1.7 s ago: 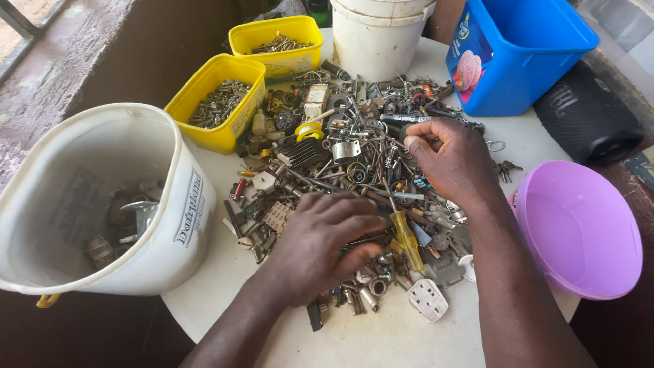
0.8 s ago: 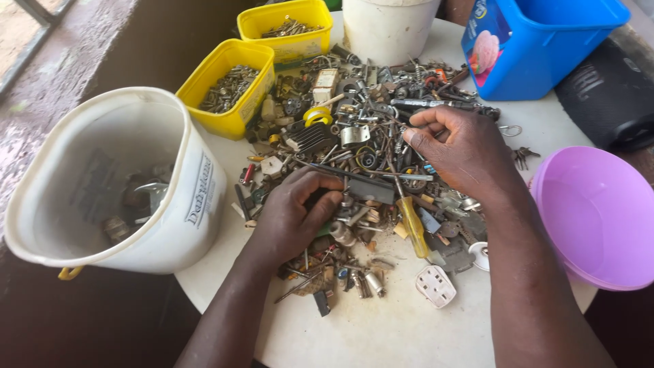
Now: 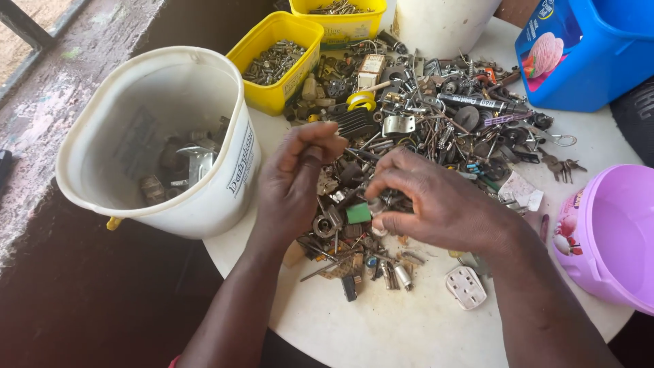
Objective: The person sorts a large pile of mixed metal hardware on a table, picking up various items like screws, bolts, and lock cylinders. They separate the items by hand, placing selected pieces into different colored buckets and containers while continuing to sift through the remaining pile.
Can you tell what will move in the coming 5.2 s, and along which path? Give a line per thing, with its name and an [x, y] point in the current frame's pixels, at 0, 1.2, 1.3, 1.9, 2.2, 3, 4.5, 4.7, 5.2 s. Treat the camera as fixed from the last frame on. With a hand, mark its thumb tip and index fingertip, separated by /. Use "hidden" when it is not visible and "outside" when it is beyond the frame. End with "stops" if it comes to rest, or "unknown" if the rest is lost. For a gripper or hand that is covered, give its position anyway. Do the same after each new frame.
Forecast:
round metal pipe fitting: [376, 206] [315, 182] [272, 188] hidden hidden hidden hidden hidden hidden
threaded metal ring nut: hidden [402, 207] [402, 207] [402, 207] [402, 207] hidden [387, 179] [393, 183] [288, 173]
small tarnished metal fitting: hidden hidden hidden hidden hidden [382, 156] [429, 160] [419, 159] [400, 173]
flat black rectangular case: [419, 189] [419, 189] [419, 189] [419, 189] [419, 189] [400, 182] hidden hidden hidden
black round magnet with clinging nails: hidden [390, 170] [389, 166] [395, 160] [415, 140] [440, 130] stops
left hand: [316, 146]/[334, 129] [303, 179]/[328, 169] [267, 201]/[274, 170] [221, 173]/[230, 152] [361, 222]/[373, 206] [383, 162]/[376, 166] [410, 188]/[403, 141] [415, 186]/[415, 139] [412, 187]/[402, 154]
right hand: [375, 225]/[373, 205] [402, 186]/[388, 136] [406, 178]/[393, 142] [394, 182]/[386, 141] [414, 154]/[415, 129] [419, 183]/[409, 177] [432, 154]/[429, 166] [423, 154]/[423, 170] [402, 165]/[404, 174]

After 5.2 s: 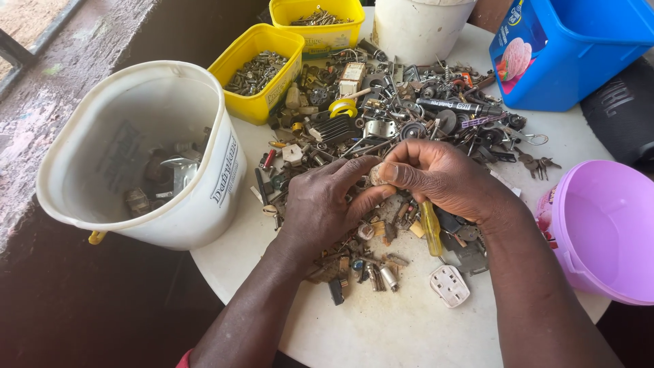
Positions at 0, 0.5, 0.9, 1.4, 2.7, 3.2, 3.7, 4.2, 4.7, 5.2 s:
threaded metal ring nut: [267, 178] [112, 167] hidden hidden hidden hidden hidden hidden hidden hidden
small tarnished metal fitting: [379, 175] [133, 149] hidden hidden hidden hidden hidden hidden hidden hidden
flat black rectangular case: hidden [379, 179] [374, 176] [377, 182] [386, 187] [389, 201] stops
black round magnet with clinging nails: [413, 132] [413, 132] [413, 132] [413, 132] [413, 132] [413, 132] [468, 102] hidden hidden hidden
left hand: [390, 188]/[380, 156] [158, 164]/[115, 133] [234, 182]/[237, 171] [309, 205]/[308, 171] [310, 165]/[299, 122] [322, 160]/[320, 150] [337, 136]/[343, 119] [362, 134]/[359, 122] [363, 109]/[373, 101] [361, 110]/[377, 99]
right hand: [381, 166]/[385, 176] [396, 181]/[394, 177] [376, 195]/[370, 167] [385, 187]/[366, 169] [371, 191]/[364, 177] [396, 150]/[427, 112] [445, 119]/[475, 91] [458, 141]/[471, 122] [408, 145]/[394, 140] [385, 175]/[380, 166]

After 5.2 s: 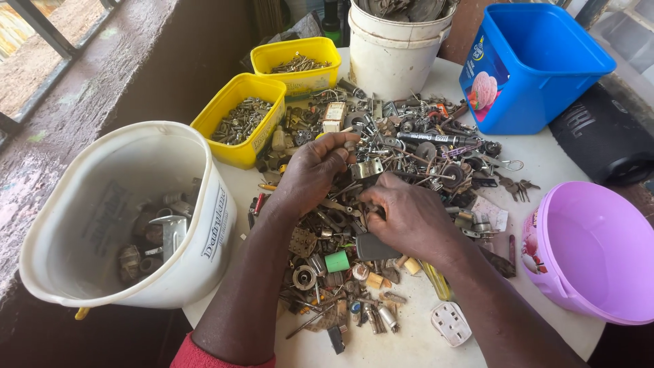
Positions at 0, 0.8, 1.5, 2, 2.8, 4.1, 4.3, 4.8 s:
shiny curved metal bracket: [367, 169] [367, 169] [371, 168] [351, 140] hidden hidden hidden hidden
left hand: [344, 153]/[358, 141] [363, 166]/[360, 149] [366, 185]/[363, 161] [354, 156]/[343, 144] [334, 142]/[334, 131] [366, 184]/[382, 150] [364, 181]/[370, 158] [369, 176]/[368, 163]
right hand: [373, 213]/[367, 204] [402, 178]/[389, 157] [443, 148]/[427, 139] [416, 157]/[410, 162] [429, 176]/[401, 166] [399, 197]/[376, 178] [452, 164]/[422, 141] [453, 135]/[439, 128]

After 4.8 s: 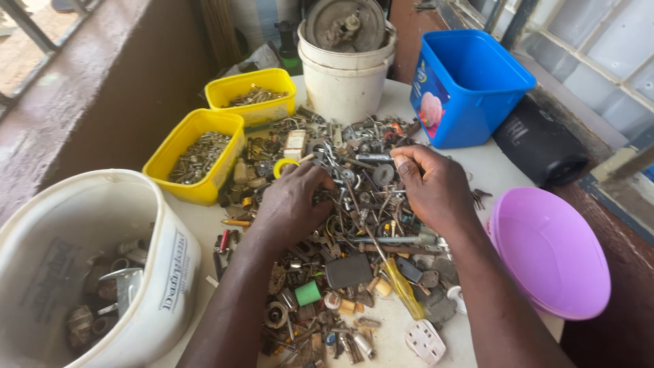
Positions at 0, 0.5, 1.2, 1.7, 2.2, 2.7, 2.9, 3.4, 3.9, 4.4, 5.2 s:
clump of silver bolts and screws: hidden hidden hidden [320, 155] [320, 155] [319, 165] [315, 159] [344, 159] stops
left hand: [331, 202]/[330, 189] [327, 208]/[322, 193] [312, 204]/[303, 171] [316, 205]/[313, 182] [336, 201]/[308, 175] [311, 188]/[301, 176] [299, 177]/[292, 167] [319, 167]/[313, 158] [324, 159]/[289, 132] [342, 189]/[351, 180] [341, 187]/[337, 176]
right hand: [404, 156]/[391, 150] [360, 147]/[355, 142] [317, 171]/[347, 182] [328, 177]/[350, 168] [299, 163]/[292, 178] [386, 164]/[379, 159] [395, 160]/[384, 158] [413, 154]/[403, 151] [420, 162]/[410, 157] [381, 194]/[364, 168] [353, 192]/[350, 171]

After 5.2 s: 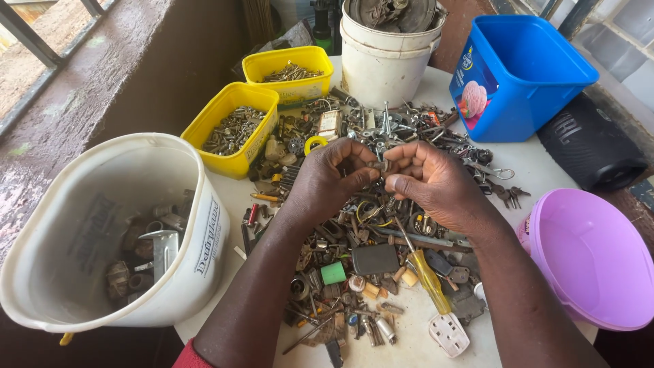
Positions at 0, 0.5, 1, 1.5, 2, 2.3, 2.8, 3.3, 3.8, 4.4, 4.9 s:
left hand: [377, 173]/[375, 162] [331, 140]/[336, 133] [407, 189]/[415, 168] [277, 190]/[288, 149] [314, 186]/[330, 184] [375, 221]/[374, 208] [339, 203]/[351, 200] [285, 179]/[279, 163] [306, 180]/[307, 164] [335, 194]/[337, 145] [339, 176]/[338, 156]
right hand: [389, 180]/[387, 157] [378, 192]/[375, 187] [391, 217]/[394, 218] [361, 229]/[346, 225] [385, 224]/[368, 215] [375, 233]/[380, 227] [366, 232]/[362, 213] [367, 230]/[367, 209] [377, 179]/[403, 154] [360, 222]/[347, 186] [392, 181]/[377, 177]

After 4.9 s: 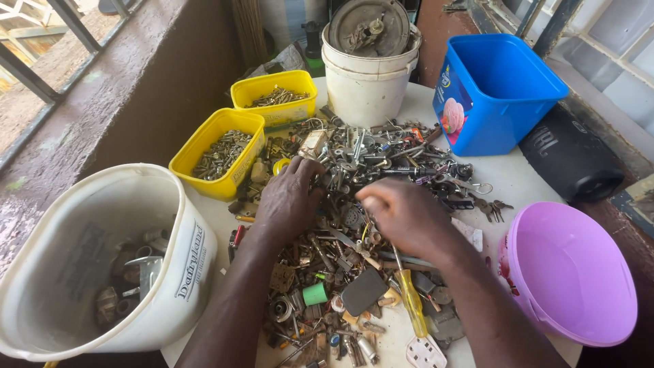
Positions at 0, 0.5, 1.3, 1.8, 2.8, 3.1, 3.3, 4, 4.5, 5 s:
grey metal rod: hidden hidden hidden hidden hidden [426, 120] [416, 170] hidden hidden hidden
wooden-handled metal tool: hidden [431, 135] [431, 135] [431, 135] hidden hidden hidden [418, 137] [417, 138] [410, 124]
left hand: [324, 193]/[322, 173] [303, 181]/[298, 171] [341, 192]/[324, 177] [326, 186]/[313, 181] [320, 189]/[307, 182] [321, 187]/[307, 181] [319, 186]/[307, 179] [319, 188]/[306, 181] [319, 185]/[307, 180] [325, 183]/[308, 180]
right hand: [370, 197]/[357, 193] [436, 181]/[424, 174] [426, 181]/[406, 174] [392, 195]/[376, 180] [423, 151]/[413, 131] [447, 120]/[430, 115] [434, 165]/[425, 146] [409, 142]/[409, 142] [444, 155]/[445, 140] [437, 151]/[439, 127]

